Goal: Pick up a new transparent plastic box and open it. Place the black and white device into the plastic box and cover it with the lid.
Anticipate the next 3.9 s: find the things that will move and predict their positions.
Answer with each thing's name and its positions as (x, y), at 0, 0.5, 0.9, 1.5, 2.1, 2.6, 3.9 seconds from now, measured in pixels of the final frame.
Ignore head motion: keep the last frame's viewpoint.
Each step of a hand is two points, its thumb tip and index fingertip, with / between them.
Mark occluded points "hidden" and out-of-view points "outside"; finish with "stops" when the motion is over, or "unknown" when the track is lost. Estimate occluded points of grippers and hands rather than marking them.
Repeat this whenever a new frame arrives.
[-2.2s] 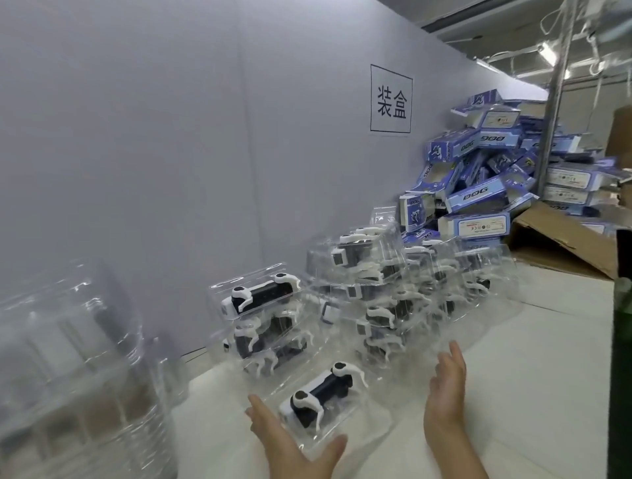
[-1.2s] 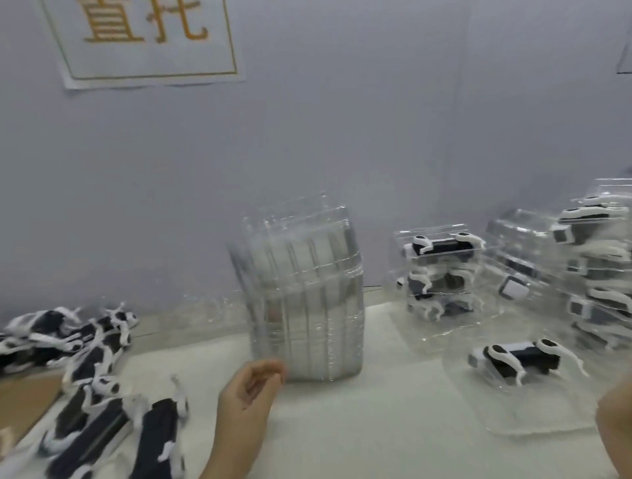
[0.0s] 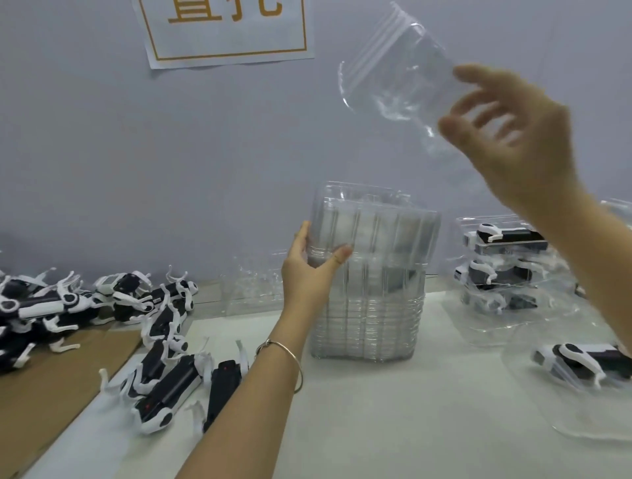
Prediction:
black and white robot dog: (163, 322) (163, 322) hidden hidden (352, 371) (444, 307) (356, 435)
clear plastic tray: (405, 84) (392, 250) (385, 334) (378, 418) (378, 418) (387, 460) (375, 474)

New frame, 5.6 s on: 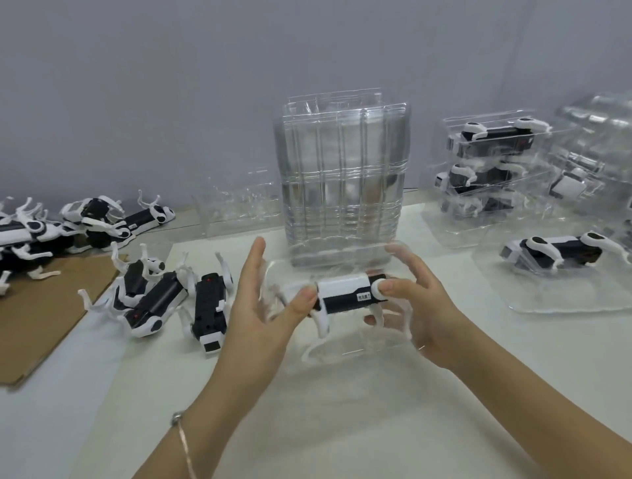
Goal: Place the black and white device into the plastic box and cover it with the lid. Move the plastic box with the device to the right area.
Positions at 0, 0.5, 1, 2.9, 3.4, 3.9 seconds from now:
black and white robot dog: (341, 294) (377, 246) (364, 246) (588, 210) stops
clear plastic tray: (338, 304) (406, 274) (364, 253) (576, 233) stops
left hand: (321, 289)/(264, 234) (386, 275)/(381, 236) (335, 272)/(340, 241) (547, 275)/(465, 210) (318, 187)/(311, 190) (337, 165)/(327, 170)

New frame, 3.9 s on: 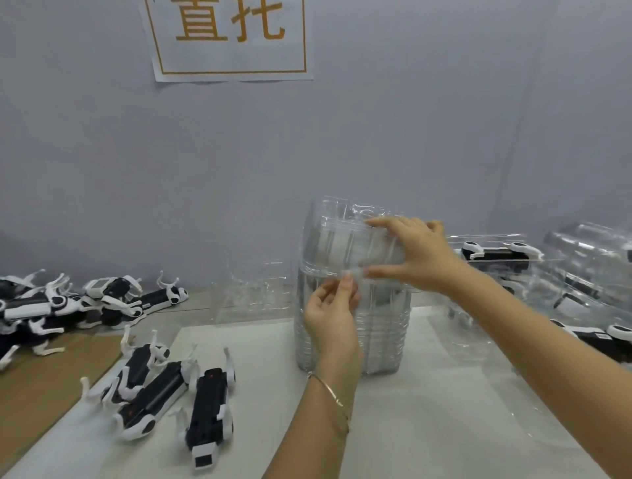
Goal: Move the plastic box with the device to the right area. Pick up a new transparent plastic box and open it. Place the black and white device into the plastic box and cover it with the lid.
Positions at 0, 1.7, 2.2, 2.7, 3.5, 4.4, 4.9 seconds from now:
black and white robot dog: (32, 310) (32, 310) hidden hidden (447, 347) (342, 423) (349, 432)
clear plastic tray: (357, 225) hidden hidden (356, 464) (360, 456) (353, 453) (354, 448)

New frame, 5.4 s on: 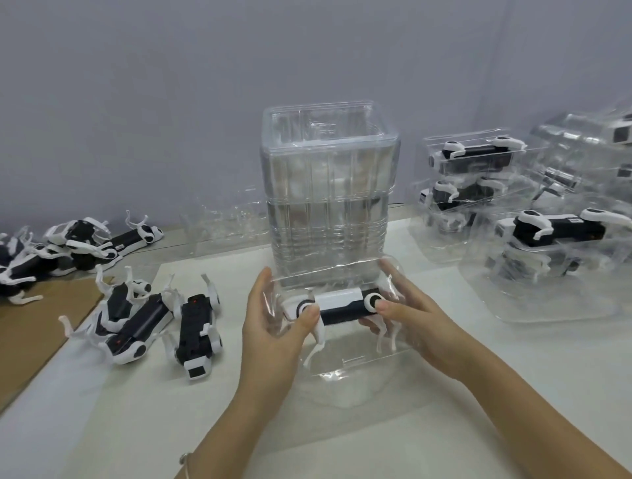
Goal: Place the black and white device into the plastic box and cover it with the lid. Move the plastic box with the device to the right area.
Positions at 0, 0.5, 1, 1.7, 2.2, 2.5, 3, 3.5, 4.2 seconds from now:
black and white robot dog: (336, 306) (388, 261) (344, 276) (344, 282) (353, 279) (440, 206) (561, 183) (569, 182) (569, 182)
clear plastic tray: (338, 318) (422, 267) (391, 297) (350, 295) (357, 291) (431, 231) (552, 211) (564, 204) (564, 204)
left hand: (317, 310)/(273, 262) (254, 271)/(236, 217) (365, 293)/(347, 268) (340, 290)/(280, 213) (341, 283)/(293, 226) (436, 203)/(370, 161) (612, 212)/(478, 165) (571, 190)/(467, 164) (262, 163)/(266, 186)
right hand: (369, 310)/(372, 260) (378, 291)/(329, 309) unknown

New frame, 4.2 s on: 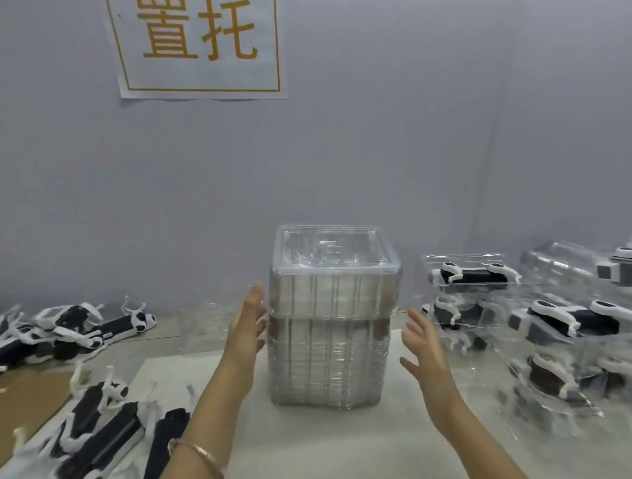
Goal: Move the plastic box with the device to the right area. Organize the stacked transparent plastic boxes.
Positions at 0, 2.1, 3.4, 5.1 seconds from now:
stack of clear plastic trays: (334, 274) (378, 455) (334, 424) (304, 219)
left hand: (271, 282)/(270, 293) outside/(358, 398) (330, 393)/(303, 393) (200, 222)/(220, 212)
right hand: (399, 336)/(401, 307) (405, 449)/(398, 399) (363, 456)/(372, 364) (361, 452)/(359, 329)

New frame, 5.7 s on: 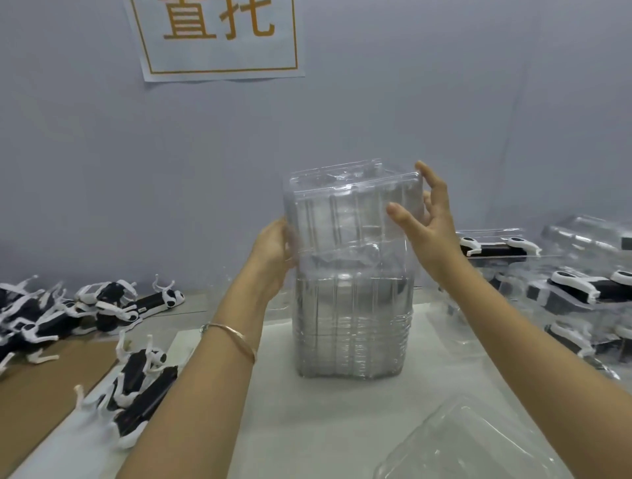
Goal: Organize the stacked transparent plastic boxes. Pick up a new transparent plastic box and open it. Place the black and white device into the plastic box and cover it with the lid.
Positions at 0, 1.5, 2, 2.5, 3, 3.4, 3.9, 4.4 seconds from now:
stack of clear plastic trays: (354, 209) (354, 261) stops
clear plastic tray: (469, 444) (469, 444) (469, 444) (469, 444) (469, 444) outside outside outside
black and white robot dog: (105, 293) (105, 293) (167, 306) (257, 325) (400, 355) (512, 328) (530, 352) (488, 358)

